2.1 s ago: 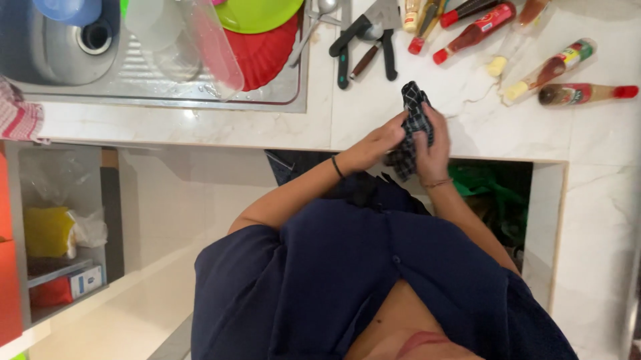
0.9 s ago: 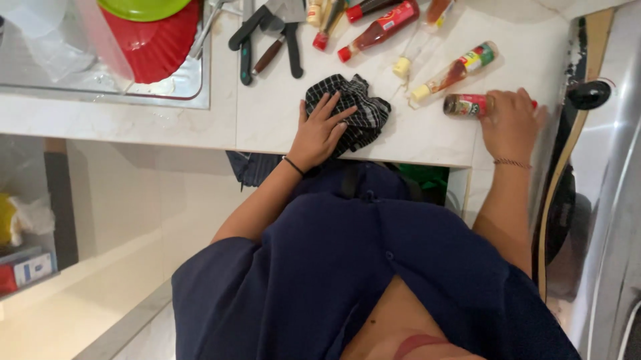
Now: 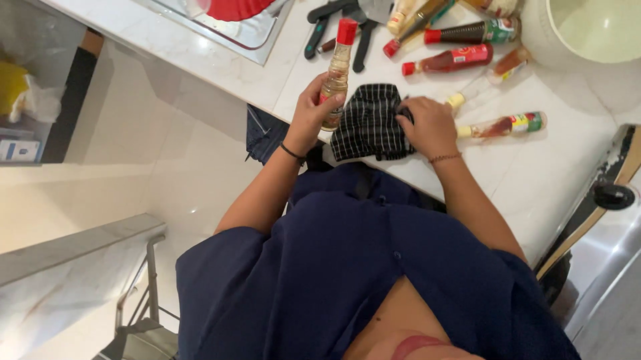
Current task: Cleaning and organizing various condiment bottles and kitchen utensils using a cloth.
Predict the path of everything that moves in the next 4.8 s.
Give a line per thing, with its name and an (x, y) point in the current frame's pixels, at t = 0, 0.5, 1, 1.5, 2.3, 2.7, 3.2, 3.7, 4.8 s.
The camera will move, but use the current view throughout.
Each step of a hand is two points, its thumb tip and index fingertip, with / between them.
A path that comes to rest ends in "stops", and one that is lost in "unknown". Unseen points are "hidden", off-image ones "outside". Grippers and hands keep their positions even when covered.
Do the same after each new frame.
black checked cloth: (371, 122) (386, 131) (349, 112) (368, 126) (377, 125) (368, 131) (370, 131) (357, 141) (387, 119)
red-capped glass bottle with red label: (338, 75) (328, 64) (350, 60) (342, 57) (376, 101) (361, 66) (377, 75) (359, 74) (370, 79)
left hand: (342, 99)/(341, 76) (326, 67)/(340, 53) (350, 74)/(350, 49) (323, 55)/(353, 43) (369, 114)/(369, 92) (350, 72)/(365, 64) (372, 68)/(379, 49) (373, 80)/(367, 63) (356, 65)/(379, 62)
right hand: (398, 116)/(405, 101) (445, 94)/(454, 88) (353, 66)/(358, 34) (392, 83)/(373, 63) (398, 69)/(378, 75) (384, 89)/(365, 77) (378, 94)/(394, 76) (382, 86)/(368, 87) (401, 70)/(399, 40)

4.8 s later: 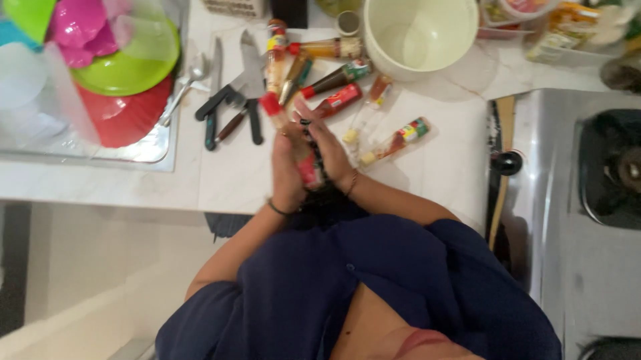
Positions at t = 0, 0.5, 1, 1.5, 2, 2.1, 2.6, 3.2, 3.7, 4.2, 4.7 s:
black checked cloth: (320, 170) (308, 174) (307, 166) (326, 180) stops
red-capped glass bottle with red label: (293, 142) (274, 112) (287, 130) (334, 137) (443, 22) (441, 23) (440, 18) (444, 15) (428, 18) stops
yellow-capped sauce bottle with green and yellow label: (396, 143) (396, 143) (396, 143) (396, 143) (396, 143) (396, 143) (396, 143) (396, 143) (396, 143) (398, 152) (367, 143)
left hand: (276, 137)/(294, 126) (249, 120)/(256, 101) (281, 142)/(275, 119) (334, 151)/(326, 127) (339, 174)/(327, 134) (338, 172)/(326, 134) (336, 169)/(327, 136) (337, 169)/(327, 136) (335, 169)/(325, 137) (331, 164)/(324, 134) (344, 169)/(330, 136)
right hand: (314, 127)/(303, 103) (317, 136)/(297, 137) (307, 133)/(296, 128) (320, 148)/(318, 116) (452, 9)/(456, 5) (443, 11)/(451, 6) (441, 5)/outside outside (482, 10)/outside (415, 157)/(409, 137) (372, 161)/(381, 135)

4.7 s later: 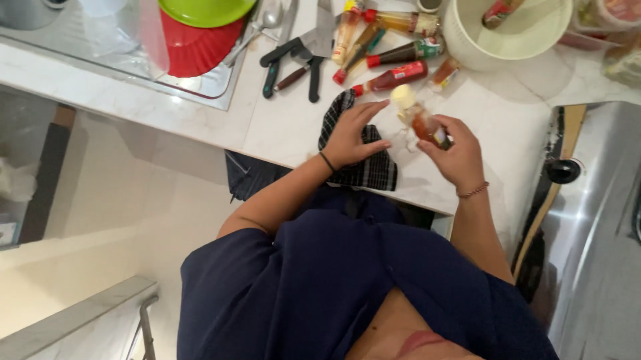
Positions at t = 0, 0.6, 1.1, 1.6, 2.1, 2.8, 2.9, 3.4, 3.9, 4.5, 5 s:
black checked cloth: (361, 155) (329, 153) (254, 113) (325, 130) (317, 133) (315, 96) (307, 107) (314, 112) (327, 138) (298, 102) (306, 141)
yellow-capped sauce bottle with green and yellow label: (423, 120) (260, 99) (218, 89) (234, 67) (278, 98) (291, 82) (295, 101) (280, 93) (262, 102) (242, 60) (248, 81)
left hand: (388, 144)/(383, 106) (256, 96)/(261, 78) (228, 74)/(241, 70) (246, 52)/(258, 45) (294, 98)/(304, 93) (312, 96)/(319, 85) (317, 111)/(324, 105) (297, 96)/(305, 90) (285, 125)/(296, 100) (218, 27)/(240, 35) (265, 74)/(280, 78)
right hand: (419, 142)/(437, 117) (338, 150)/(343, 140) (257, 133)/(266, 101) (350, 122)/(349, 109) (330, 112)/(325, 98) (311, 121)/(318, 77) (304, 118)/(309, 91) (302, 127)/(318, 94) (330, 105)/(310, 104) (295, 123)/(314, 76) (320, 93)/(291, 105)

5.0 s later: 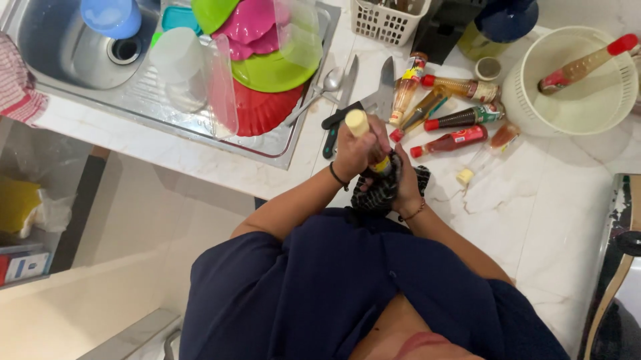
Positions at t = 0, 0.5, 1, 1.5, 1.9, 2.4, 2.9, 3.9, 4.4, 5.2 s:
black checked cloth: (383, 190) (386, 180) (385, 192) (380, 185) (385, 186) (387, 169) (404, 175) (433, 190) (445, 194) (445, 194)
yellow-capped sauce bottle with green and yellow label: (371, 146) (361, 129) (386, 157) (371, 153) (373, 159) (387, 181) (396, 172) (437, 168) (512, 178) outside
left hand: (369, 133)/(377, 135) (353, 108)/(359, 106) (384, 148)/(395, 142) (383, 146)/(378, 147) (394, 154)/(379, 157) (413, 196)/(397, 186) (417, 186)/(399, 177) (426, 164)/(425, 140) (501, 174)/(490, 111) (440, 168)/(442, 145)
right hand: (400, 145)/(369, 155) (385, 158)/(391, 146) (402, 157)/(385, 146) (396, 145)/(384, 143) (393, 156)/(382, 142) (386, 168)/(381, 156) (418, 137)/(404, 138) (435, 193)/(441, 164) (494, 179)/(503, 165) outside

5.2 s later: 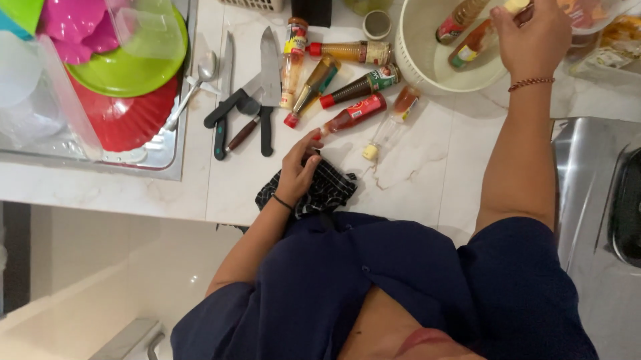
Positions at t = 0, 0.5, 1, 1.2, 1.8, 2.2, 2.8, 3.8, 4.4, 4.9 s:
black checked cloth: (316, 187) (316, 187) (316, 187) (316, 187) (316, 187) (316, 187) (316, 187) (311, 178) (337, 169) (313, 171)
yellow-capped sauce bottle with green and yellow label: (483, 37) (477, 36) (478, 41) (476, 39) (439, 55) stops
nearly empty clear bottle with yellow cap: (392, 122) (392, 122) (392, 122) (392, 122) (390, 115) (387, 139) (275, 159) (301, 158) (302, 154) (320, 158)
left hand: (320, 156)/(316, 130) (322, 155)/(322, 134) (325, 156)/(325, 135) (324, 156)/(324, 135) (320, 154)/(320, 139) (325, 160)/(324, 149) (265, 172)/(254, 149) (296, 166)/(292, 152) (305, 165)/(294, 151) (325, 165)/(318, 158)
right hand: (499, 21)/(515, 15) (491, 17)/(515, 11) (491, 23)/(511, 18) (490, 22)/(516, 16) (391, 144)/(375, 135) (372, 160)/(366, 145) (307, 176)/(299, 149) (312, 163)/(307, 142) (339, 136)/(335, 132) (305, 165)/(307, 154)

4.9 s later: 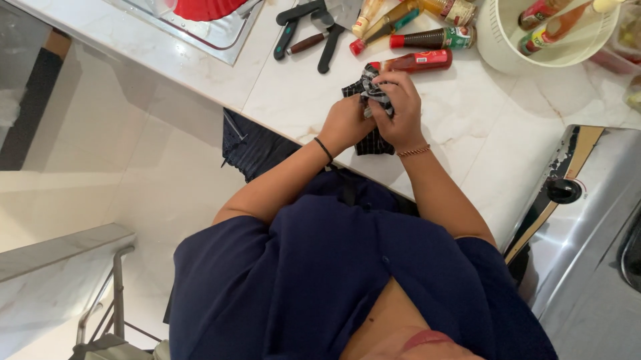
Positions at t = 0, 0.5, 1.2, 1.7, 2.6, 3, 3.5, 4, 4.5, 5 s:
black checked cloth: (373, 108) (374, 102) (382, 109) (382, 106) (380, 110) (376, 119) (388, 134) stops
nearly empty clear bottle with yellow cap: (367, 110) (364, 103) (336, 100) (329, 109) (363, 110) (340, 89) (411, 101) outside stops
left hand: (376, 113)/(371, 105) (374, 107)/(372, 78) (333, 94)/(327, 75) (331, 119)/(336, 103) (350, 126)/(347, 111) (331, 95)/(323, 77) (412, 119)/(410, 66) (394, 147)/(407, 127) stops
right hand: (369, 98)/(375, 87) (382, 95)/(378, 82) (346, 115)/(357, 88) (347, 117)/(351, 93) (394, 85)/(389, 77) (395, 104)/(396, 93) (406, 115)/(421, 93) outside outside outside

